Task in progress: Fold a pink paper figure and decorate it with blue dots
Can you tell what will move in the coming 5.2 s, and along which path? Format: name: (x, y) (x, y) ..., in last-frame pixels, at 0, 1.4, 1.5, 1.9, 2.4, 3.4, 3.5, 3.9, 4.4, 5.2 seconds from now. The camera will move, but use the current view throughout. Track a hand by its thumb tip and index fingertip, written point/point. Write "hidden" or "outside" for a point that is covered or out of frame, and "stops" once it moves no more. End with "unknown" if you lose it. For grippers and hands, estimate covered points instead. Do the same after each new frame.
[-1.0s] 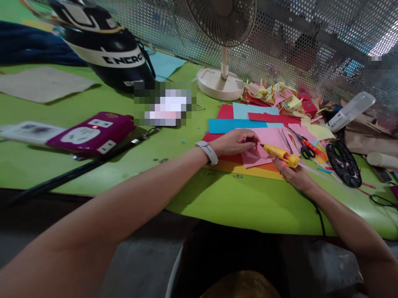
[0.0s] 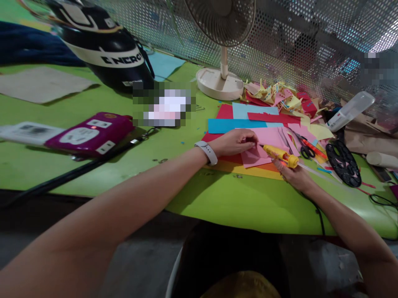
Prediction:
yellow hot glue gun: (282, 156) (340, 170) (342, 172) stops
metal tweezers: (285, 139) (285, 139) (285, 139) (286, 142) (301, 124) (267, 109) (266, 110) (258, 114) (258, 114) (263, 111)
folded pink paper figure: (261, 149) (264, 142) (265, 142) (265, 141) (265, 143) (265, 146) stops
right hand: (272, 161)/(271, 164) (338, 179)/(345, 166) (342, 174)/(346, 165) (287, 152)/(291, 155) (304, 117)/(306, 118) (254, 103)/(255, 116) (252, 104)/(252, 116) (247, 112)/(246, 120) (247, 114)/(246, 122) (253, 106)/(253, 115)

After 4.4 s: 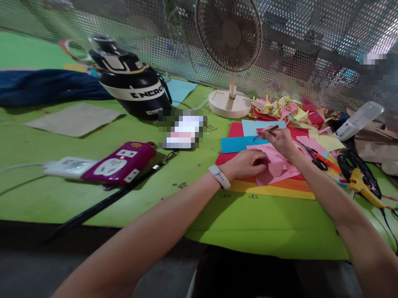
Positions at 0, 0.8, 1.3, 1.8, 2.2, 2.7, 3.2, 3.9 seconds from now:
right hand: (258, 132)/(257, 138) (263, 124)/(263, 131) (263, 129)/(261, 134) (263, 128)/(261, 134) (263, 127)/(262, 134) (262, 129)/(260, 134) (262, 127)/(262, 134) (258, 136)/(258, 134)

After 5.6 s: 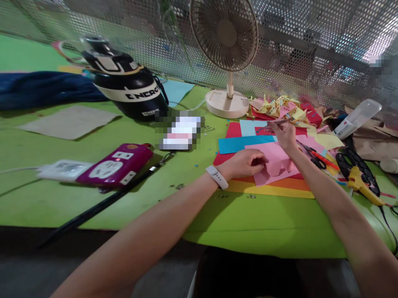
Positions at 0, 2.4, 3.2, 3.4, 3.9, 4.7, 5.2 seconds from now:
metal tweezers: (279, 123) hidden (289, 135) (294, 138) (281, 148) (280, 161) (291, 149)
folded pink paper figure: (274, 161) (275, 168) (269, 203) (269, 203) (269, 203) (269, 203) (276, 175)
pink paper sheet: (279, 165) (279, 165) (279, 165) (279, 165) (280, 175) (283, 183) (280, 184)
left hand: (261, 166)/(267, 165) (266, 170)/(267, 165) (252, 182)/(252, 157) (250, 182)/(252, 158) (249, 191)/(254, 165) (251, 179)/(253, 156) (252, 168)/(255, 153)

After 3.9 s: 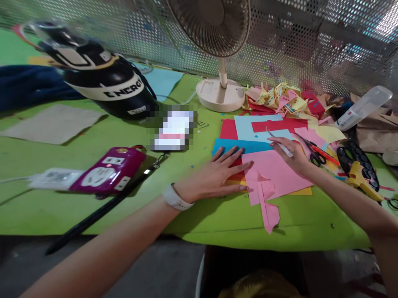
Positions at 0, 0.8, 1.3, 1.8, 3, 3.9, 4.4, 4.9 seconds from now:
metal tweezers: (280, 144) (278, 159) (290, 147) hidden (282, 147) (281, 146) (281, 145) (299, 138)
folded pink paper figure: (267, 204) (267, 204) (274, 175) (295, 163) (273, 192) (272, 193) (273, 192) (270, 171)
pink paper sheet: (278, 174) (281, 182) (277, 184) stops
left hand: (247, 190)/(252, 162) (249, 178)/(250, 153) (249, 168)/(252, 150) (271, 168)/(276, 160) (258, 195)/(253, 201) (257, 195)/(251, 198) (258, 195)/(253, 199) (253, 173)/(252, 172)
right hand: (273, 146)/(266, 140) (269, 166)/(264, 158) (278, 149)/(280, 140) (268, 155)/(262, 154) (273, 139)/(273, 148) (272, 139)/(272, 147) (273, 139)/(273, 146) (292, 127)/(288, 138)

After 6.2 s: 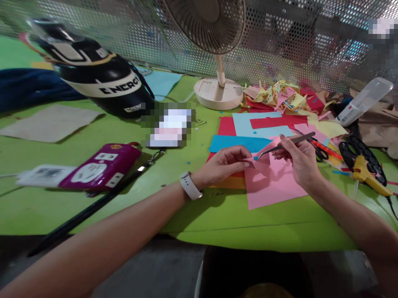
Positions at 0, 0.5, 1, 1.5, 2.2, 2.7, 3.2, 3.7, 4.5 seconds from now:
metal tweezers: (289, 142) (299, 135) (275, 159) (273, 160) (276, 155) (284, 143) (279, 152) (286, 143) (292, 170)
folded pink paper figure: (266, 154) (266, 157) (259, 168) (259, 168) (257, 163) (262, 155) (254, 158) (262, 151) (258, 142)
pink paper sheet: (277, 179) (277, 179) (277, 179) (277, 179) (277, 179) (277, 179) (277, 179) (277, 179) (274, 167)
small blue paper dot: (256, 158) (254, 162) (254, 170) (254, 168) (253, 166) (258, 153) (259, 151) (261, 148) (245, 135)
left hand: (255, 166)/(249, 162) (252, 167)/(248, 163) (254, 175)/(253, 170) (259, 171)/(254, 174) (251, 164)/(258, 146) (247, 143)/(246, 138) (255, 159)/(246, 130) (253, 159)/(245, 128) (247, 145)/(242, 130)
right hand: (280, 135)/(278, 146) (296, 128)/(287, 132) (260, 169)/(254, 164) (262, 171)/(253, 165) (265, 164)/(260, 161) (272, 153)/(268, 146) (264, 162)/(262, 153) (272, 150)/(269, 143) (293, 172)/(285, 174)

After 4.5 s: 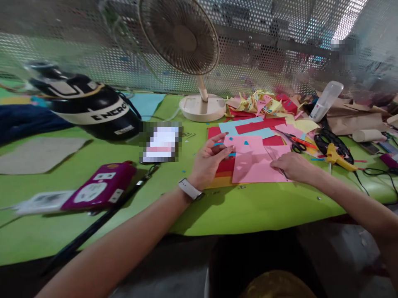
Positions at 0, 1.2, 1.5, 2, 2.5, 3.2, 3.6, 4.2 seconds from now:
metal tweezers: (277, 164) (303, 134) (272, 125) (270, 132) (276, 147) (267, 140) (268, 140) (268, 149)
folded pink paper figure: (243, 143) (183, 92) (216, 117) (227, 129) (228, 131) (232, 138) stops
pink paper sheet: (261, 164) (263, 127) (255, 127) (256, 129) stops
small blue paper dot: (231, 139) (162, 103) (199, 119) (213, 126) (215, 129) (222, 136) stops
left hand: (233, 147)/(228, 135) (172, 112)/(157, 105) (206, 128)/(196, 116) (217, 135)/(209, 125) (220, 137)/(211, 127) (224, 143)/(218, 135) stops
right hand: (278, 165)/(272, 169) (295, 138)/(290, 129) (269, 128)/(262, 125) (272, 139)/(264, 132) (268, 148)/(262, 144) (260, 139)/(259, 141) (261, 138)/(259, 140) (261, 149)/(257, 147)

